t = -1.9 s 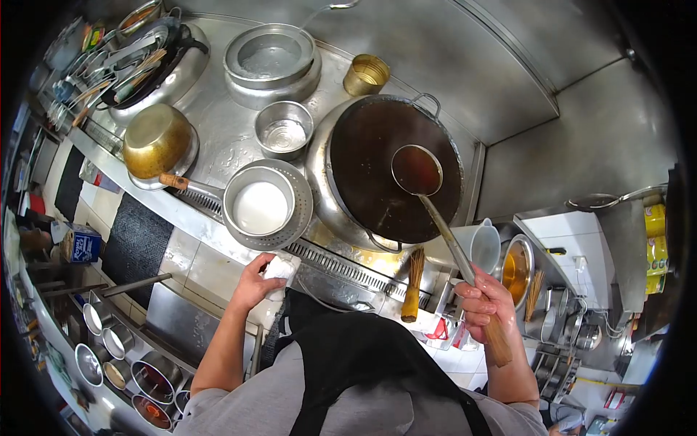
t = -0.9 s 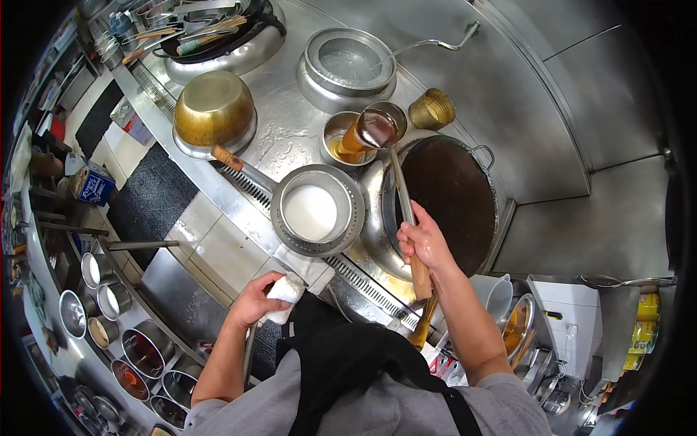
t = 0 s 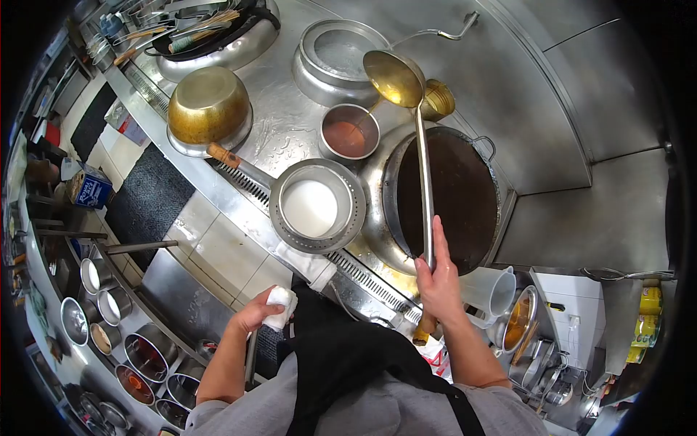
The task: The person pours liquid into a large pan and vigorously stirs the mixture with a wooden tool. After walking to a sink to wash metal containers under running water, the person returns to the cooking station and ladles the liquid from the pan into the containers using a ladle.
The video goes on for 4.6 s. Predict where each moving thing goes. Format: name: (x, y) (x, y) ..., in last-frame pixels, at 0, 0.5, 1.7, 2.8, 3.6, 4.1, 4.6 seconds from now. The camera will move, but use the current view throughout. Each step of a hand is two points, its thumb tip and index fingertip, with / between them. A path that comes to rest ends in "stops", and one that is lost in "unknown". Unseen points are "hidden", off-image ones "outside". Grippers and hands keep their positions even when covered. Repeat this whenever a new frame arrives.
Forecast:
long metal ladle with wooden handle: (425, 169) (399, 197) (490, 279) (468, 214) (427, 175) (407, 198) (485, 250)
white cloth: (280, 306) (282, 300) (332, 302) (305, 297) (297, 301) (304, 303) (322, 304)
left hand: (284, 310)/(288, 293) (288, 306)/(292, 290) (336, 308)/(340, 293) (314, 305)/(315, 292) (306, 307)/(305, 296) (313, 314)/(311, 299) (332, 315)/(329, 301)
right hand: (419, 259)/(437, 215) (399, 247)/(409, 216) (503, 314)/(494, 293) (494, 249)/(478, 224) (415, 258)/(434, 215) (401, 249)/(412, 216) (483, 306)/(482, 274)

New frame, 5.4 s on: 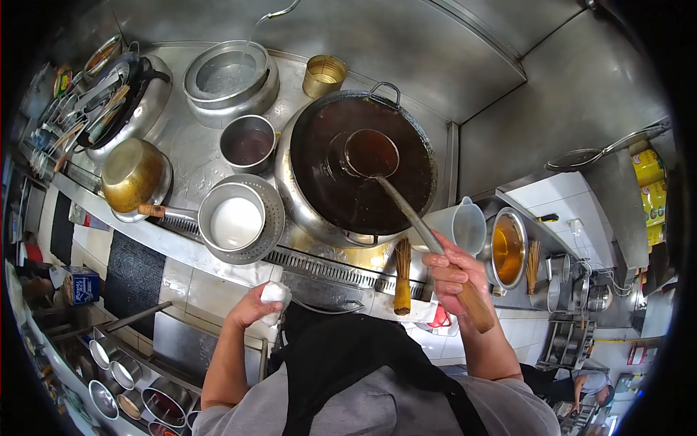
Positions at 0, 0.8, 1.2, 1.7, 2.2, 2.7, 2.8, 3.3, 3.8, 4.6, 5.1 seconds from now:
long metal ladle with wooden handle: (411, 214) (356, 165) (279, 169) (283, 157) (285, 139) (293, 168) (316, 171) (413, 210) (407, 213) (312, 165) (289, 157)
white cloth: (274, 298) (253, 302) (244, 306) (240, 305) (248, 309) (255, 303) (262, 300) (283, 301) (274, 300) (247, 307) (245, 313)
left hand: (283, 306)/(283, 293) (263, 309)/(262, 296) (253, 314)/(251, 303) (249, 312)/(248, 303) (255, 315)/(256, 303) (265, 312)/(266, 299) (272, 310)/(273, 295) (291, 311)/(292, 297) (282, 310)/(284, 295) (256, 315)/(256, 302) (253, 319)/(253, 306)
right hand: (451, 250)/(428, 229) (413, 205)/(382, 177) (298, 194)/(294, 170) (306, 221)/(304, 172) (307, 230)/(306, 176) (320, 215)/(313, 183) (354, 218)/(336, 188) (412, 260)/(421, 226) (445, 247)/(426, 227) (361, 194)/(335, 169) (302, 213)/(307, 166)

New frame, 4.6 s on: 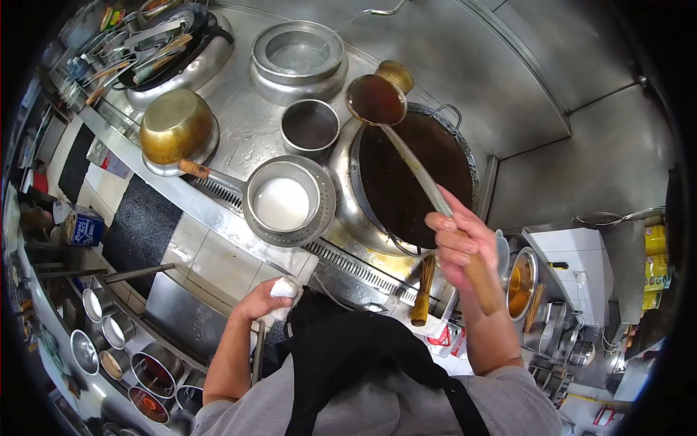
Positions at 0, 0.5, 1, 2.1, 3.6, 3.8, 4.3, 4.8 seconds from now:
long metal ladle with wooden handle: (420, 174) (385, 158) (402, 148) (435, 195) (443, 189) (398, 169) (369, 158) (383, 165)
white cloth: (284, 292) (279, 297) (283, 288) (309, 284) (302, 265) (309, 271) stops
left hand: (293, 301)/(293, 288) (288, 305)/(289, 292) (292, 296)/(293, 284) (317, 296)/(318, 282) (306, 276)/(304, 256) (311, 282)/(312, 263) (311, 279)/(312, 257) (313, 278)/(313, 256)
right hand: (460, 213)/(439, 184) (389, 214)/(397, 170) (409, 227)/(419, 172) (455, 252)/(446, 222) (480, 229)/(459, 199) (430, 204)/(412, 177) (368, 206)/(380, 168) (420, 206)/(402, 177)

